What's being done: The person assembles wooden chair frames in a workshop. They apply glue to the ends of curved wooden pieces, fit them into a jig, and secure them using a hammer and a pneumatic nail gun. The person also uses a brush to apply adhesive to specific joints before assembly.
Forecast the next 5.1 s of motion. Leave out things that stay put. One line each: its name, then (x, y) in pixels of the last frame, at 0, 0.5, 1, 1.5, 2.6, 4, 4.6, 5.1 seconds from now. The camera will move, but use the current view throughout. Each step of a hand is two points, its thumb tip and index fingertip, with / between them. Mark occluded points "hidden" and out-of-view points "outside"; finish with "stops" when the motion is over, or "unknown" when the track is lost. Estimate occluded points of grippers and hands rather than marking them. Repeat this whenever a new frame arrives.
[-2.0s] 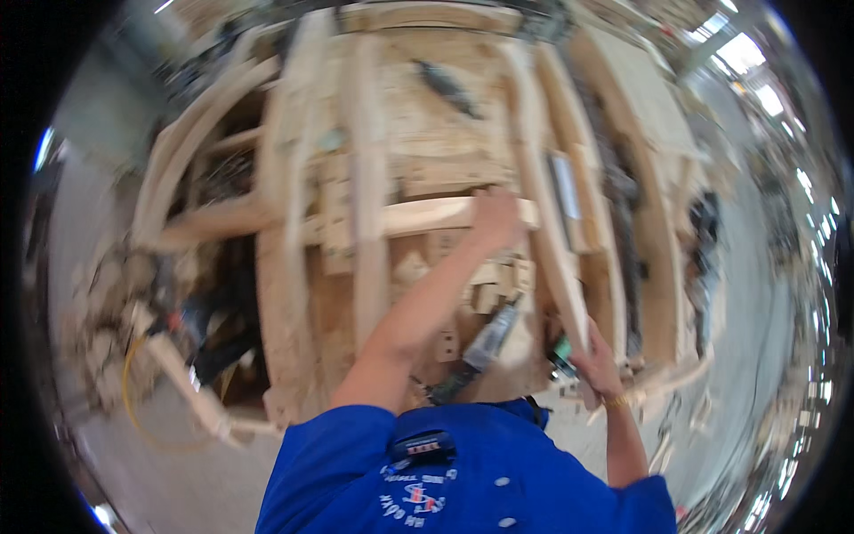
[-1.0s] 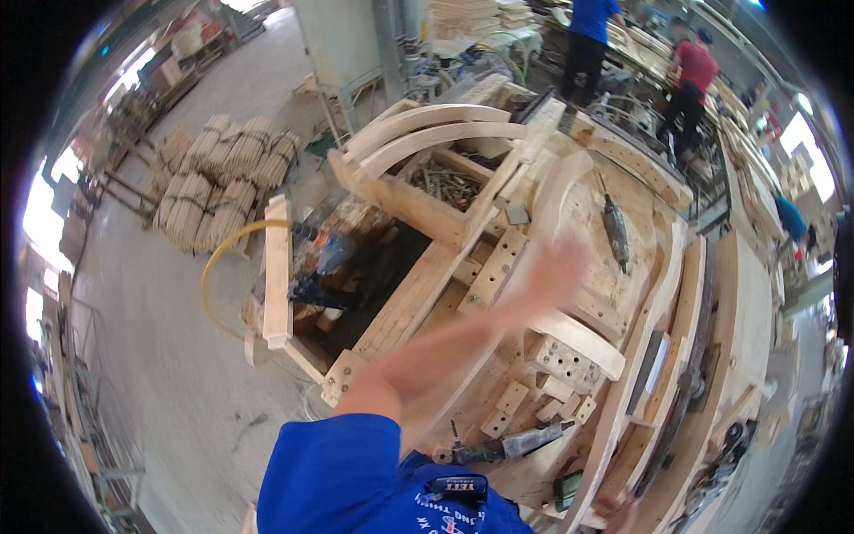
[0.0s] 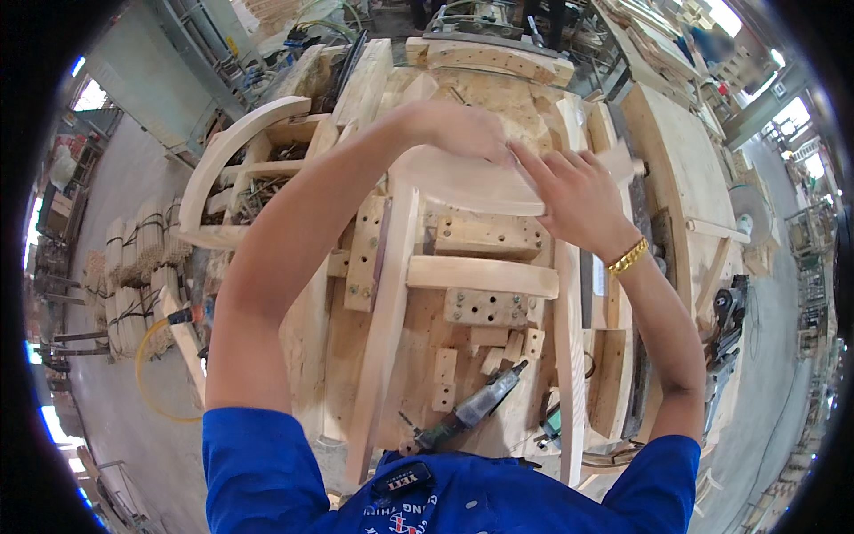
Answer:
curved wooden cross rail: (500, 187) (566, 123) (488, 202) (488, 207) (546, 200) (488, 196) stops
left hand: (492, 169)/(493, 161) (536, 168)/(536, 113) (431, 128)/(387, 110) (433, 129)/(393, 108) (513, 148)/(513, 137) (576, 191)/(554, 187) (569, 190)/(549, 180) (573, 191)/(554, 188)
right hand: (546, 210)/(523, 157) (548, 164)/(547, 163) (509, 225)/(499, 182) (508, 234)/(494, 190) (558, 142)/(561, 128) (640, 449)/(615, 434) (542, 463)/(572, 424) (547, 460)/(578, 423)

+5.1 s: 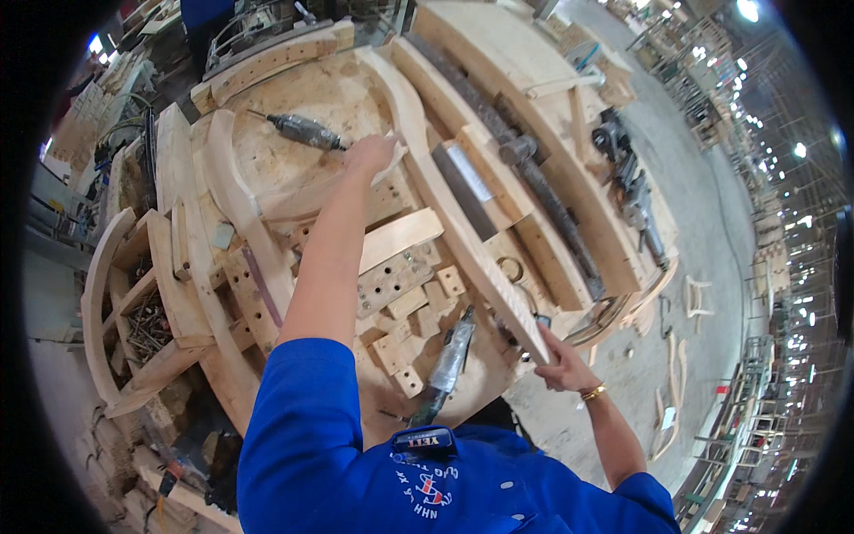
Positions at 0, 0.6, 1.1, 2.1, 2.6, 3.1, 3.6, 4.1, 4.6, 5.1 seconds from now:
left hand: (396, 137)/(379, 146) (409, 155)/(393, 161) (398, 141)/(385, 152) (395, 149)/(388, 154) (361, 164)/(342, 174) (353, 166)/(333, 186) stops
right hand: (539, 372)/(539, 324) (541, 379)/(544, 333) (541, 373)/(543, 324) (553, 366)/(554, 319) (551, 361)/(553, 316) (545, 359)/(549, 316) (545, 361)/(549, 318) (551, 351)/(553, 307) (549, 362)/(547, 315) (547, 361)/(550, 316)

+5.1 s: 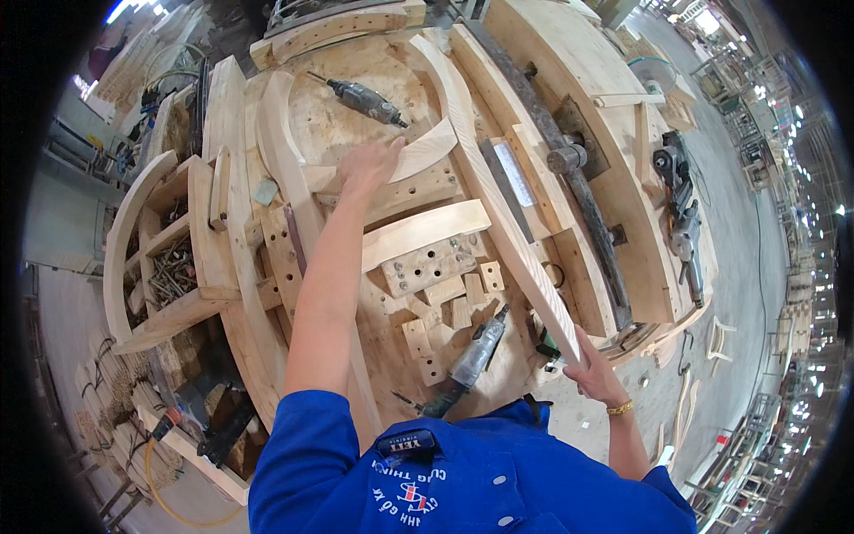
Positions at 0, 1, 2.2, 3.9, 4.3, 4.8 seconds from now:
curved wooden cross rail: (387, 168) (404, 162) (404, 162) hidden hidden hidden
long curved wooden chair leg: (488, 198) (505, 217) (505, 217) hidden hidden hidden
thick curved backrest piece with end holes: hidden hidden (665, 357) (665, 357) (675, 356) (718, 413)
left hand: (401, 140)/(382, 155) (365, 104)/(359, 105) (235, 145)/(218, 140) (672, 384)/(667, 383) (671, 362)/(667, 361) (721, 408)/(719, 405)
right hand: (568, 373)/(579, 327) (564, 292)/(564, 256) (597, 380)/(601, 365) (643, 483)/(635, 485) (652, 469)/(643, 472) (725, 434)/(720, 433)

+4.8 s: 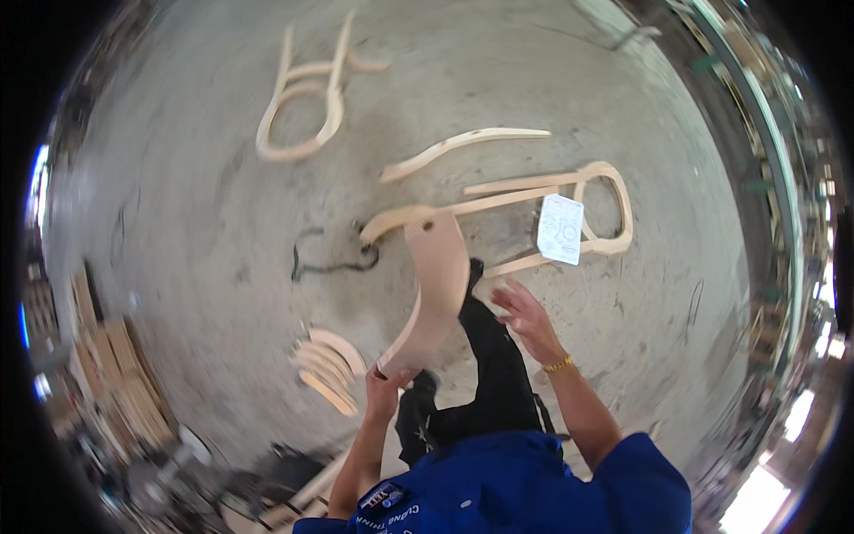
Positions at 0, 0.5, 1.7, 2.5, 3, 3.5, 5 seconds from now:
thick curved backrest piece with end holes: (435, 296) (613, 81) outside outside outside outside outside
left hand: (406, 366)/(401, 351) (574, 86)/(562, 56) outside outside outside outside outside
right hand: (515, 320)/(513, 285) (642, 87)/(635, 79) outside outside outside outside outside

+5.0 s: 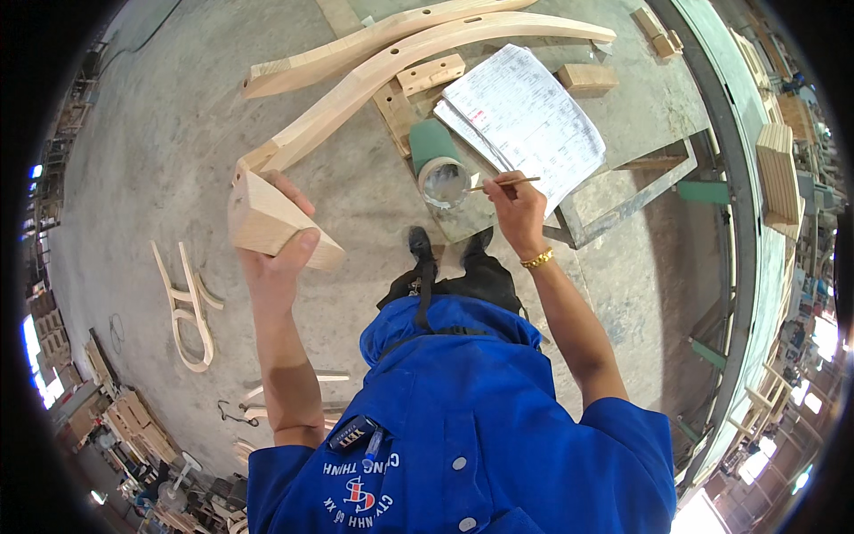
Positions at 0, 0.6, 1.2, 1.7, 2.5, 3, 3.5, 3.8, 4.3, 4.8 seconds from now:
thick curved backrest piece with end holes: (278, 227) (277, 243) (100, 309) (186, 263) (205, 231) (196, 231) (185, 224) (168, 270) (241, 416) (375, 492)
thin wooden glue stick: (504, 183) (494, 192) (494, 194) (516, 188) (487, 347) (462, 335) (477, 264) (482, 192) (470, 206) hidden
left hand: (320, 231)/(287, 182) (308, 253)/(283, 199) unknown
right hand: (489, 180)/(495, 181) (491, 184)/(491, 187) (506, 198)/(510, 199) (535, 183)/(532, 187) (438, 348)/(493, 344) (431, 340)/(474, 335) (497, 269)/(498, 274) (499, 185)/(488, 194) (503, 197)/(476, 212) (338, 350)/(340, 342)

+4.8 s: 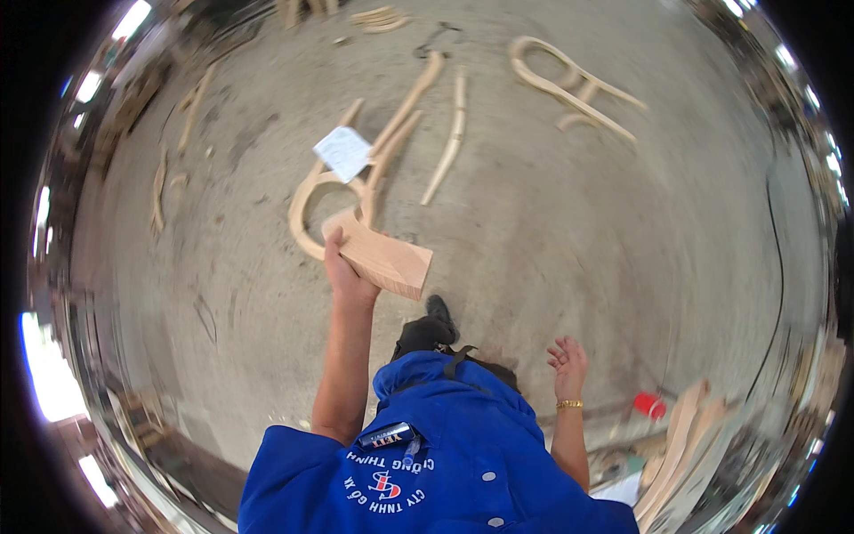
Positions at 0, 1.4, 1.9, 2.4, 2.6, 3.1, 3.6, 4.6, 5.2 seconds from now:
thick curved backrest piece with end holes: (374, 254) (275, 46) (305, 41) (323, 39) (326, 39) (329, 38) (316, 12) (233, 8) (201, 20)
bunch of curved wooden rails with tenons: hidden (390, 25) (390, 25) (390, 25) (387, 22) (389, 30) outside outside hidden
left hand: (340, 231)/(364, 218) (282, 46)/(272, 46) (312, 40)/(296, 44) (332, 36)/(316, 46) (338, 34)/(322, 46) (339, 34)/(325, 46) (324, 7)/(310, 15) (243, 3)/(229, 11) (205, 19)/(195, 22)
right hand: (569, 342)/(564, 335) (403, 12)/(407, 16) (416, 15)/(418, 13) (391, 13)/(391, 13) (377, 19)/(379, 20) (383, 39)/(385, 41) outside outside outside/(208, 0)

